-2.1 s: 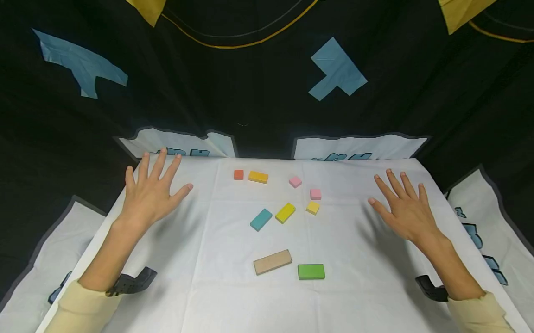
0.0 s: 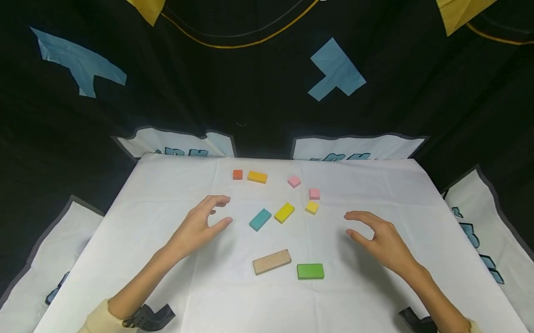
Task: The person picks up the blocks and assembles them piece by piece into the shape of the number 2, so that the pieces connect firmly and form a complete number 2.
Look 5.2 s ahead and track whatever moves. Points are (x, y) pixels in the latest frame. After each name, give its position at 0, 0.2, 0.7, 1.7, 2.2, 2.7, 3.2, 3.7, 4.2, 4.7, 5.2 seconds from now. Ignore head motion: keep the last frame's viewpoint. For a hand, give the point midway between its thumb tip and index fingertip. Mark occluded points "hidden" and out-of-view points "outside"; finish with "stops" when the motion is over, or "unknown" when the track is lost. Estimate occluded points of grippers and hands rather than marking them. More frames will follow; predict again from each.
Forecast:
long natural wood block: (272, 262) (272, 262) (272, 262) (272, 261) (272, 261) (272, 261) (276, 254) (277, 249) stops
green rectangular block: (310, 271) (310, 271) (310, 271) (311, 271) (311, 271) (311, 272) (311, 272) (311, 271) (311, 263) (309, 253) (307, 250)
left hand: (225, 209) (231, 216) (244, 234) (261, 260) (261, 262) (262, 260) (265, 251) (266, 246) stops
right hand: (339, 224) (336, 230) (324, 241) (305, 266) (304, 268) (304, 271) (304, 271) (304, 270) (305, 263) (302, 253) (300, 250)

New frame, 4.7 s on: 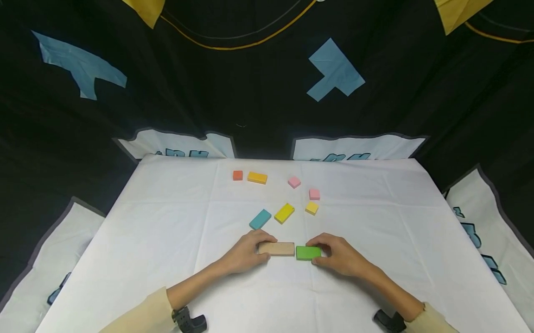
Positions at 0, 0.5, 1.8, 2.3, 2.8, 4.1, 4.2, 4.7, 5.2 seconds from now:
left hand: (266, 247) (266, 247) (267, 248) (266, 247) (266, 246) (253, 217) (254, 217) (255, 219) (259, 225)
right hand: (302, 253) (300, 251) (288, 250) stops

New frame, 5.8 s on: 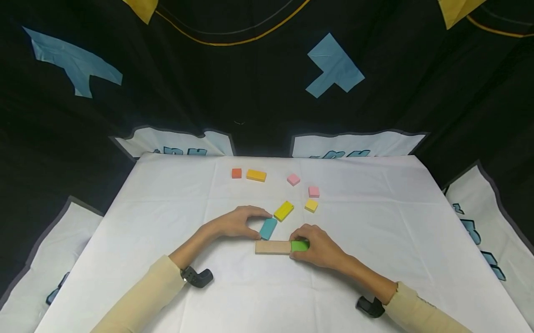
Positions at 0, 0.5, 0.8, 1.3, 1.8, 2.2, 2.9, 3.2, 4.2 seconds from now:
left hand: (260, 226) (261, 227) (261, 227) (260, 224) (259, 225) (262, 235) (262, 241) (262, 242) unknown
right hand: (284, 249) (284, 249) (284, 249) (284, 249) (284, 249) (284, 249) (284, 249) (283, 248) (282, 212)

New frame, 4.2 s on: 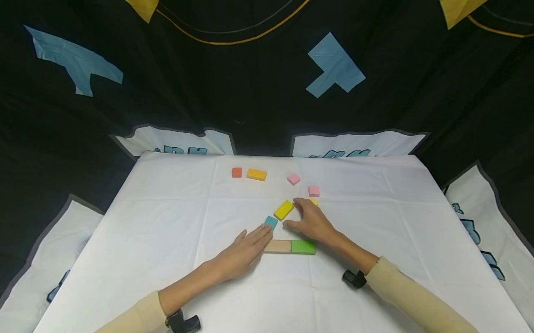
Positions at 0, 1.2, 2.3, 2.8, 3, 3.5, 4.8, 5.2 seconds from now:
right hand: (282, 211) (276, 209) (273, 210) (273, 209) (272, 209) (272, 209) (305, 202) (304, 201)

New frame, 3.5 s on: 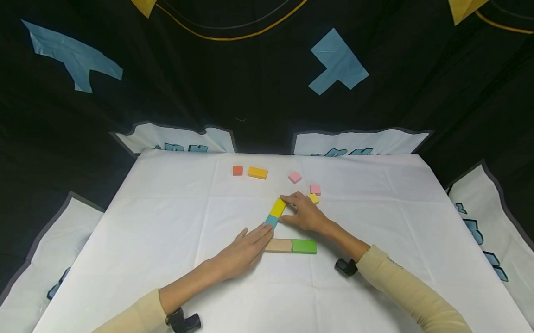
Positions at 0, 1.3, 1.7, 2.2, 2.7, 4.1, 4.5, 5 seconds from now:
small yellow square block: (314, 199) (312, 200) (310, 200) (304, 202) (297, 199) (287, 193) stops
right hand: (273, 208) (306, 200) (305, 200) (300, 201) (293, 199) (281, 194) stops

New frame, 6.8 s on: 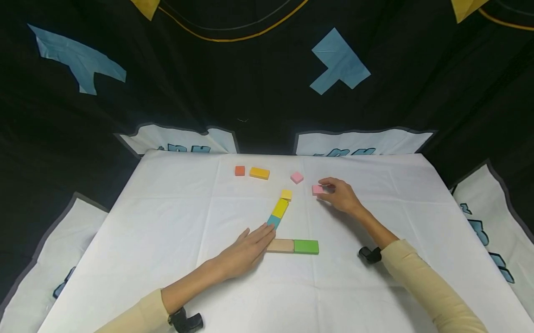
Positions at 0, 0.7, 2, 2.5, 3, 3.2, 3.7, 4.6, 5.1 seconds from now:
small pink square block: (317, 190) (317, 189) (296, 186) (292, 185) (289, 182) (287, 181) (282, 181) stops
right hand: (312, 189) (312, 188) (291, 185) (287, 183) (283, 180) (281, 179) (277, 180) stops

